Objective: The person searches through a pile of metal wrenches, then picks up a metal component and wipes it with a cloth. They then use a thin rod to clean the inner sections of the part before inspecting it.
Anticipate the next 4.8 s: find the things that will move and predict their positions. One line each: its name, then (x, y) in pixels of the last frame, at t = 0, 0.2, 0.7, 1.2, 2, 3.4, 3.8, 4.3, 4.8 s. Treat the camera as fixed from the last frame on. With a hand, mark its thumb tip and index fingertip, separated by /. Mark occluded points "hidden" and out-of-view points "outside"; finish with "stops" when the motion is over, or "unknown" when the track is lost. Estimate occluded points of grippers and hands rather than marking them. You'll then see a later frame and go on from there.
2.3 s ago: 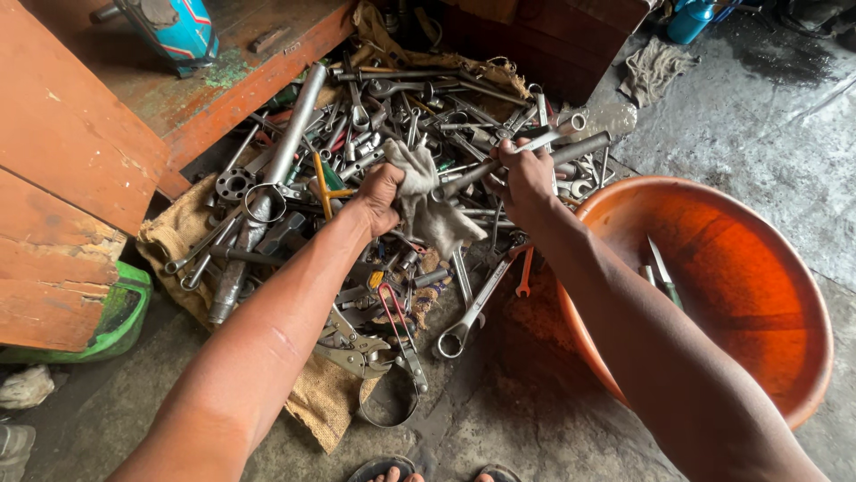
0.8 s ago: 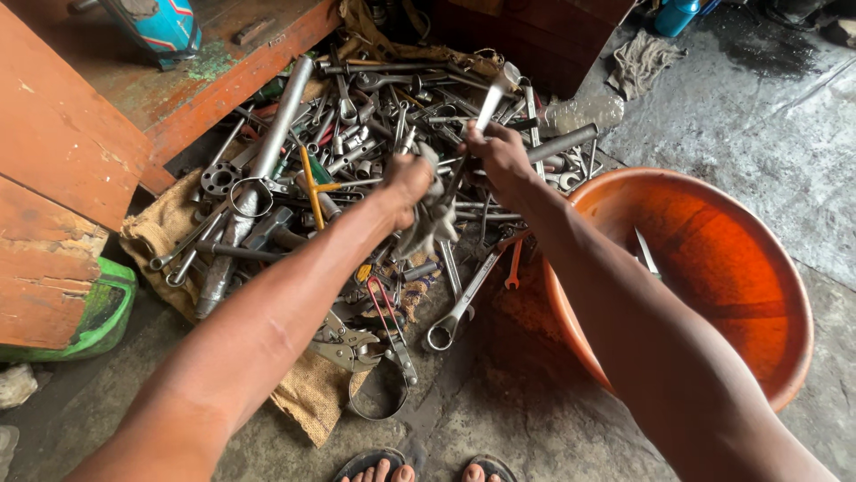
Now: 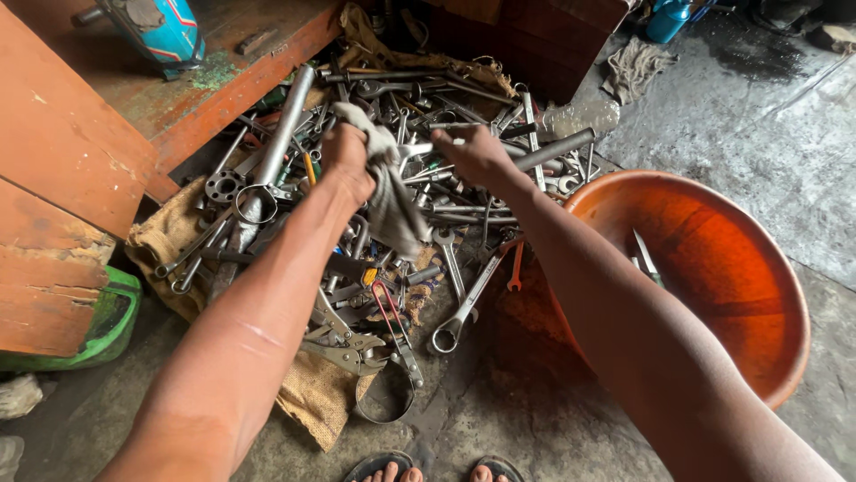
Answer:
grey cloth rag: (385, 181) (358, 145) (392, 150) (363, 181) (393, 204) (368, 203) (373, 222) (380, 226) (388, 186)
long double-ended ring wrench: (421, 149) (408, 149) (410, 157) (421, 173) (456, 141) (395, 201) (403, 190) (403, 205) (412, 198)
left hand: (372, 137)/(372, 134) (333, 96)/(343, 108) (356, 143)/(363, 148) (345, 143)/(356, 138) (375, 153)/(401, 166) (361, 176)/(374, 167) (384, 180)/(392, 174) (374, 205)/(392, 206) (364, 163)/(364, 148)
right hand: (437, 136)/(442, 151) (418, 145)/(432, 180) (406, 163)/(415, 178) (431, 184)/(438, 187) (461, 126)/(454, 138) (407, 198)/(419, 223) (418, 187)/(429, 200) (418, 199)/(423, 205) (425, 197)/(423, 222)

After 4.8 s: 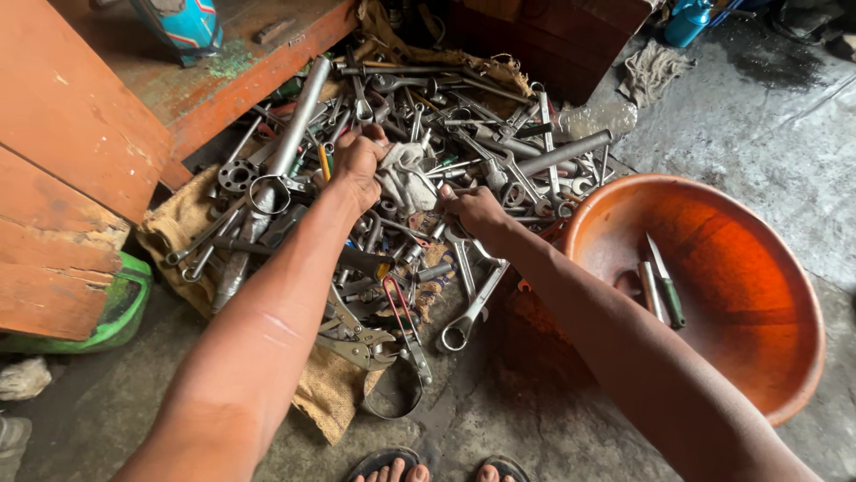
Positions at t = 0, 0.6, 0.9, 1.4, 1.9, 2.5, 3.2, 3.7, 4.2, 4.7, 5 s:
grey cloth rag: (405, 177) (321, 171) (316, 137) (301, 174) (305, 179) (350, 188) (342, 176) (322, 181) (286, 184) (294, 174) (293, 166)
long double-ended ring wrench: (435, 189) (618, 221) (609, 303) stops
cylindrical steel socket: hidden hidden hidden (430, 251) (429, 219) (383, 176) (359, 155) (336, 158) (363, 193) (358, 177) (343, 178)
left hand: (383, 153)/(383, 137) (280, 141)/(293, 145) (275, 113)/(282, 108) (272, 156)/(267, 142) (292, 161)/(302, 156) (308, 155)/(329, 170) (330, 152)/(332, 154) (313, 166)/(323, 168) (270, 153)/(293, 163) (248, 129)/(286, 135) (271, 141)/(299, 148)
right hand: (443, 189)/(439, 215) (615, 205)/(611, 215) (611, 226)/(601, 220) (449, 265)/(443, 263) (438, 215)/(442, 225) (369, 183)/(382, 168) (360, 145)/(354, 155) (340, 171)/(347, 154) (374, 186)/(365, 186) (368, 168)/(363, 174) (352, 180)/(347, 171)

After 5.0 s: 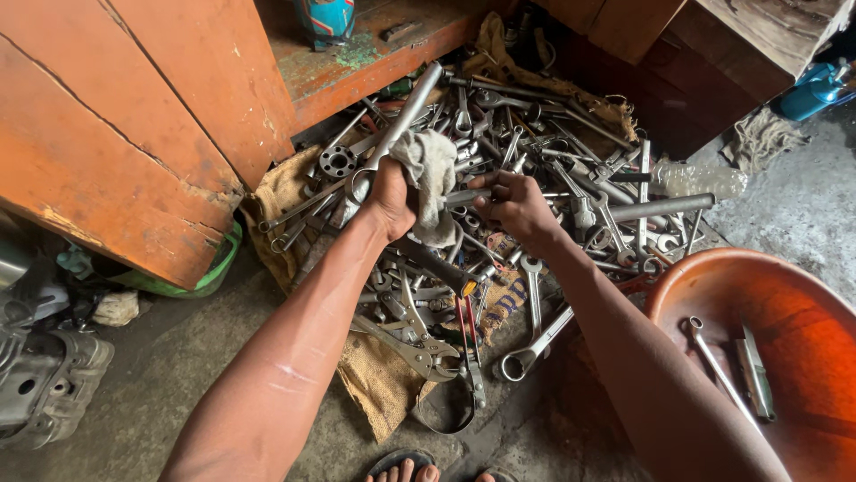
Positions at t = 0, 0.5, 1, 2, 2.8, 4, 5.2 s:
grey cloth rag: (429, 177) (446, 179) (428, 179) (438, 182) (431, 180) (413, 171) (420, 160)
cylindrical steel socket: (468, 197) (473, 202) (464, 196) (472, 202) (465, 201) (501, 185) (474, 192)
left hand: (418, 151)/(439, 162) (452, 169)/(461, 161) (413, 141)/(436, 140) (435, 140)/(450, 154) (430, 147)/(442, 151) (367, 126)/(428, 128) (415, 148)/(422, 134)
right hand: (477, 201)/(472, 191) (479, 177)/(476, 217) (478, 188)/(474, 214) (481, 184)/(492, 224) (474, 185)/(482, 223) (495, 189)/(496, 170) (472, 207)/(470, 189)

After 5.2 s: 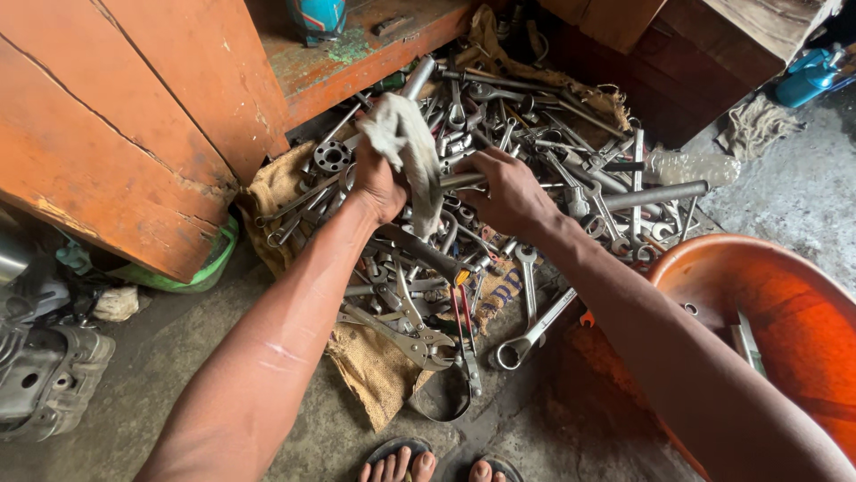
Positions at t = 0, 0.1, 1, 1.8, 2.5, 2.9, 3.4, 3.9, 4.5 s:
grey cloth rag: (408, 150) (409, 151) (432, 152) (423, 174) (422, 185) (435, 184) (426, 178) (443, 180) (444, 180)
orange plastic basin: (765, 361) (765, 361) (765, 361) (765, 361) (767, 363) (675, 331) (687, 335) stops
cylindrical steel socket: (463, 181) (463, 182) (472, 187) (536, 192) hidden hidden hidden hidden hidden
left hand: (402, 137)/(409, 123) (398, 125)/(416, 124) (432, 136)/(441, 126) (385, 131)/(418, 145) (393, 138)/(417, 147) (403, 141)/(436, 146) (387, 131)/(425, 143) (405, 124)/(443, 137) (403, 134)/(444, 140)
right hand: (461, 196)/(458, 178) (459, 185)/(458, 179) (478, 191)/(473, 197) (518, 186)/(518, 217) (630, 257)/(646, 261) (587, 194)/(598, 198) (621, 227)/(630, 237) (520, 238)/(523, 235) (494, 267)/(497, 267)

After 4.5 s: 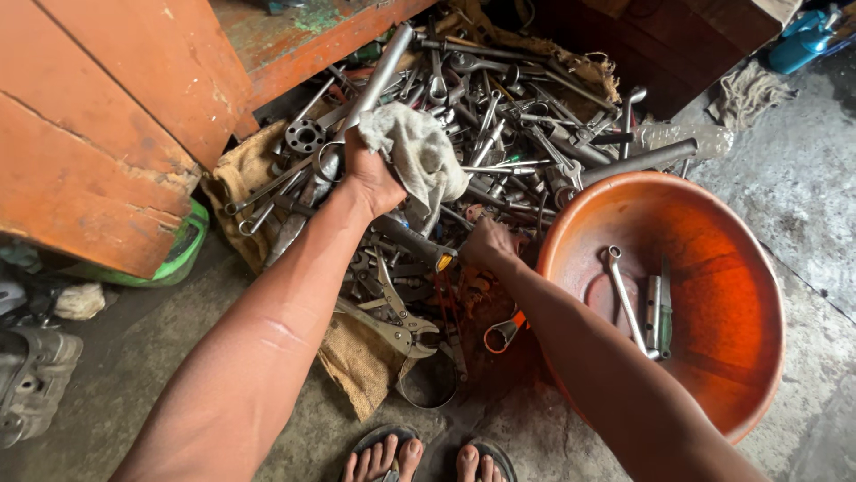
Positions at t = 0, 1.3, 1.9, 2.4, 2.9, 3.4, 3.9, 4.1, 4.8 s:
grey cloth rag: (417, 158) (439, 197) (434, 140) (438, 137) (442, 137) (433, 127) (445, 123) (421, 148) (446, 192)
small thin steel wrench: hidden (446, 131) (466, 140) hidden hidden hidden hidden hidden (467, 142)
left hand: (370, 109)/(416, 114) (423, 139)/(435, 156) (391, 114)/(402, 115) (403, 120)/(416, 113) (423, 130)/(435, 136) (410, 108)/(416, 112) (443, 114)/(451, 121) (407, 109)/(414, 128) (427, 176)/(426, 176)
right hand: (475, 246)/(479, 247) (464, 140)/(452, 125) (457, 145)/(453, 145) (458, 151)/(460, 152) (449, 159)/(454, 139) (448, 167)/(448, 152) (446, 157)/(445, 138) (434, 163)/(445, 166) (463, 144)/(464, 159)

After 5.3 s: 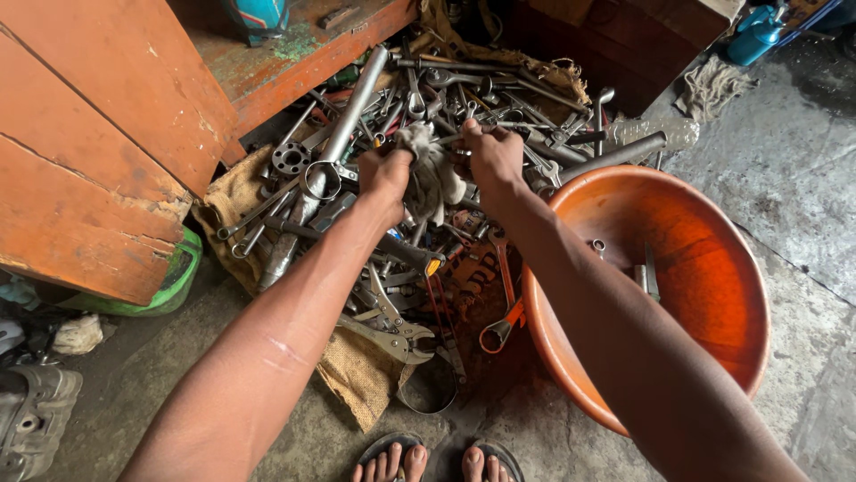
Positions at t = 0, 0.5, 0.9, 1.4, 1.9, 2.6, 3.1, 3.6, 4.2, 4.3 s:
grey cloth rag: (428, 171) (412, 177) (414, 180) (407, 177) (408, 180) (399, 183) (420, 185) (425, 185) stops
small thin steel wrench: (468, 123) (435, 171) (435, 173) (430, 170) (427, 171) (448, 174) (459, 142) (478, 150) (470, 147) (472, 144)
left hand: (413, 160)/(416, 160) (399, 168)/(401, 158) (399, 167)/(404, 152) (390, 168)/(400, 148) (393, 170)/(407, 146) (387, 165)/(393, 164) (413, 164)/(420, 166) (417, 170)/(413, 175) (415, 167)/(417, 168) (414, 165)/(417, 165)
right hand: (468, 125)/(461, 148) (430, 177)/(431, 186) (439, 170)/(434, 181) (435, 169)/(433, 187) (435, 166)/(429, 181) (468, 174)/(464, 179) (464, 160)/(455, 161) (465, 153)/(467, 153) stops

